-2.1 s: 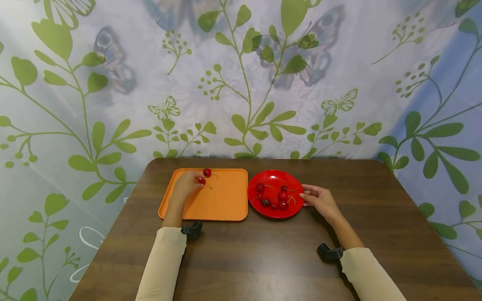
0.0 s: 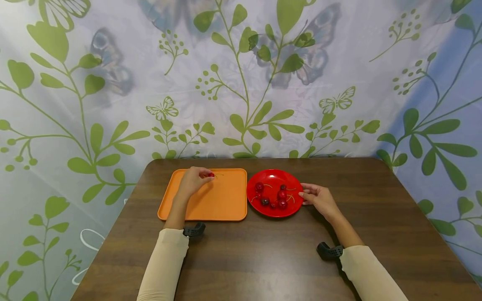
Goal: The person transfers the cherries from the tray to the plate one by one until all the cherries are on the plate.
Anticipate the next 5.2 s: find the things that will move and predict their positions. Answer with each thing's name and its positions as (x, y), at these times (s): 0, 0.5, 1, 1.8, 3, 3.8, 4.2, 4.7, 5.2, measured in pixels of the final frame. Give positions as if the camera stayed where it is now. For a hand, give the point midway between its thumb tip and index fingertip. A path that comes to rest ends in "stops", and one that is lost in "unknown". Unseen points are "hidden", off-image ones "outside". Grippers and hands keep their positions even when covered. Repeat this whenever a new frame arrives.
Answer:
red cherry with stem: (210, 175) (216, 174) (224, 174) (245, 179) (268, 177) (264, 179) stops
left hand: (216, 177) (222, 176) (230, 177) (251, 181) (273, 181) (270, 179) (263, 173) (245, 171) (227, 170)

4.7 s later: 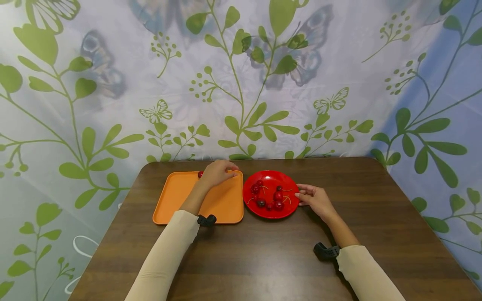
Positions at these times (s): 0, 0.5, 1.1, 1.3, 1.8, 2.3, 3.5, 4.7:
red cherry with stem: (200, 174) (201, 174) (203, 174) (202, 175) (203, 177) (206, 174) (223, 173) (244, 172)
left hand: (241, 173) (223, 172) (208, 173) (207, 175) (208, 178) (211, 176) (229, 174) (249, 173)

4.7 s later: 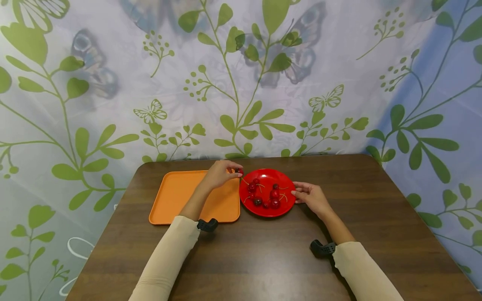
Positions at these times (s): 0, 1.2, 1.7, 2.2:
red cherry with stem: (240, 171) (263, 177) stops
left hand: (245, 172) (271, 180) (271, 181) unknown

